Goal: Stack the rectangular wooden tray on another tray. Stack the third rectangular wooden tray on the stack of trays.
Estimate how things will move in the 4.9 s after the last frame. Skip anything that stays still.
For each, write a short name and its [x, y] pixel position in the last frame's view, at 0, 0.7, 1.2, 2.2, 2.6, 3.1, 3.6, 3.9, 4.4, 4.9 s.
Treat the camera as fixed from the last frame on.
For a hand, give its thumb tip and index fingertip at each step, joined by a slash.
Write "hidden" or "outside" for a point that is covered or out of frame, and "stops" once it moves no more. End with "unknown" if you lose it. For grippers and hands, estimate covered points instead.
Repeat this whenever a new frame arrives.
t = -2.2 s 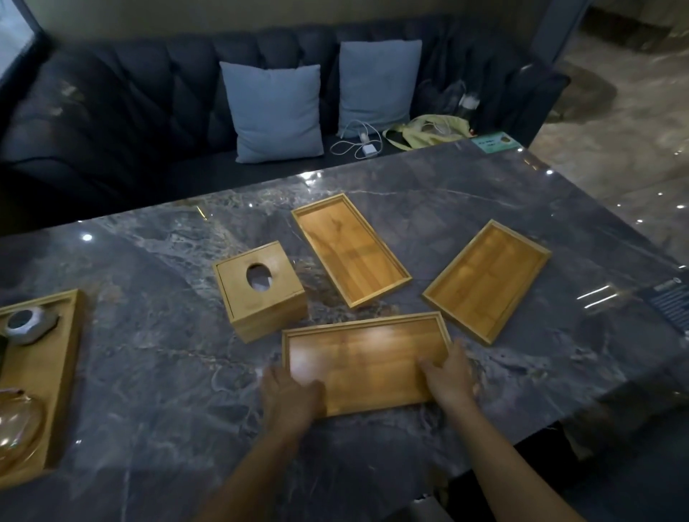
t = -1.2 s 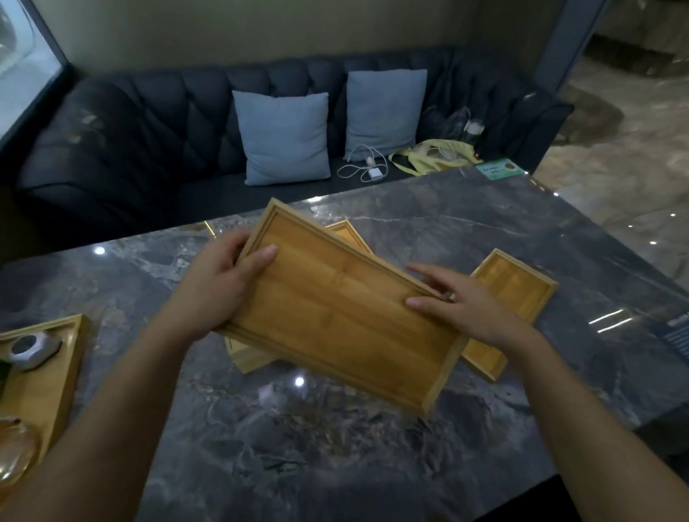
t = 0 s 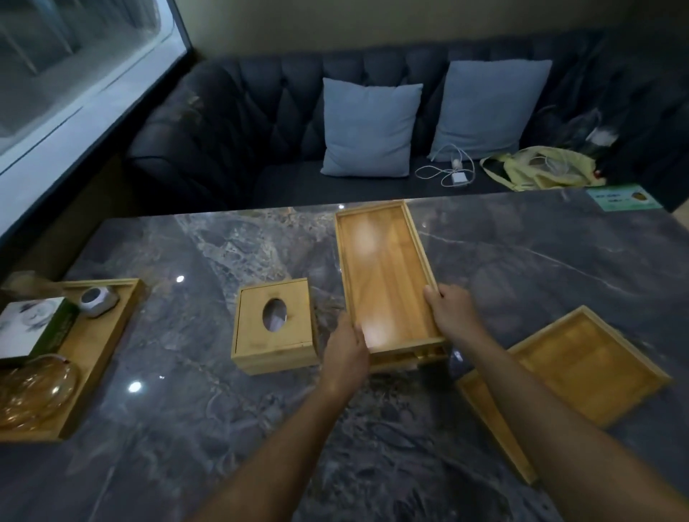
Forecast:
rectangular wooden tray: [385, 277] [387, 294] [388, 294] [387, 295] [387, 295] [387, 295] [387, 295] [387, 295] hidden hidden
rectangular wooden tray: [571, 379] [571, 379] [571, 379] [571, 379] [557, 387] [537, 394] [474, 278] [401, 273] [386, 290] [388, 290]
left hand: [357, 319]/[358, 315] [370, 337]/[355, 323] [374, 369]/[370, 359] [406, 347]/[395, 328] [508, 398]/[472, 355] [508, 409]/[488, 404] [437, 295]/[444, 312] [372, 296]/[365, 324] [360, 310]/[353, 333] [383, 369]/[374, 336]
right hand: [427, 283]/[421, 292] [424, 301]/[425, 295] [429, 365]/[423, 337] [471, 353]/[475, 327] [542, 406]/[611, 420] [578, 424]/[576, 426] [523, 320]/[520, 341] [450, 290]/[454, 304] [429, 297]/[433, 309] [436, 340]/[437, 316]

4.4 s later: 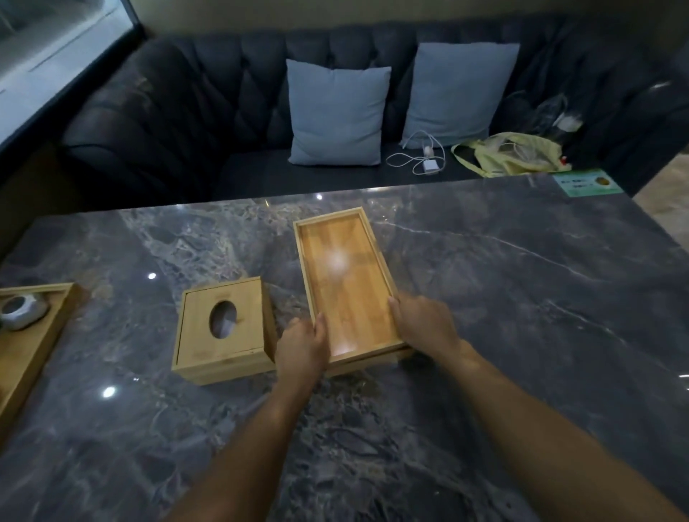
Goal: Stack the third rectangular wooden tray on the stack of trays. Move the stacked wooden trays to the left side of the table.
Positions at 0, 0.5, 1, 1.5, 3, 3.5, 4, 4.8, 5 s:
rectangular wooden tray: [348, 285] [350, 285] [351, 286] [353, 287] [354, 288] [353, 267] [200, 254] [55, 396] [75, 395]
left hand: [318, 309]/[313, 333] [344, 371]/[334, 336] [329, 368]/[325, 352] [325, 368]/[325, 357] [305, 247]/[316, 245] [303, 227]/[299, 216] [94, 183]/[127, 163] outside/[29, 321] [38, 341]/[69, 326]
right hand: [392, 292]/[397, 304] [399, 338]/[401, 311] [406, 348]/[405, 335] [407, 349]/[407, 342] [372, 232]/[364, 237] [372, 201]/[355, 214] [228, 155]/[214, 176] [66, 313]/[102, 307] [92, 320]/[124, 309]

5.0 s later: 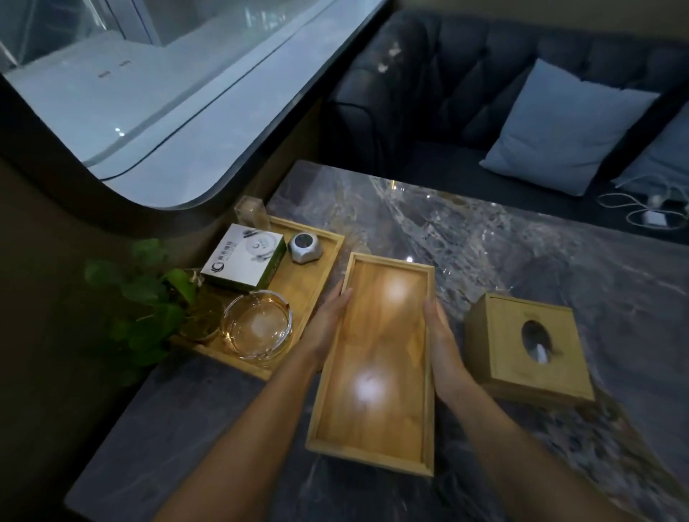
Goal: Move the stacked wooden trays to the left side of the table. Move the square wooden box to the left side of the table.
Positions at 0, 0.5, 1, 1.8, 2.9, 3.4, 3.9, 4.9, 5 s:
rectangular wooden tray: [379, 355] [378, 344] [382, 346] [366, 332] [354, 320] [356, 318] [358, 342] stops
square wooden tissue box: [530, 349] [530, 349] [530, 349] [530, 349] [530, 349] [530, 349] [530, 349] [374, 259] [292, 293]
left hand: [354, 291]/[365, 283] [357, 293]/[356, 281] [325, 375]/[329, 358] [280, 401]/[300, 402] [264, 379]/[277, 369] [253, 385]/[244, 376] [492, 307]/[468, 290] [359, 285]/[326, 247] [262, 319]/[248, 282]
right hand: [422, 295]/[416, 286] [421, 299]/[423, 294] [419, 364]/[415, 345] [406, 338]/[390, 333] [388, 327]/[379, 322] [388, 330]/[389, 329] [573, 315]/[586, 303] [414, 273]/[407, 244] [335, 306]/[330, 269]

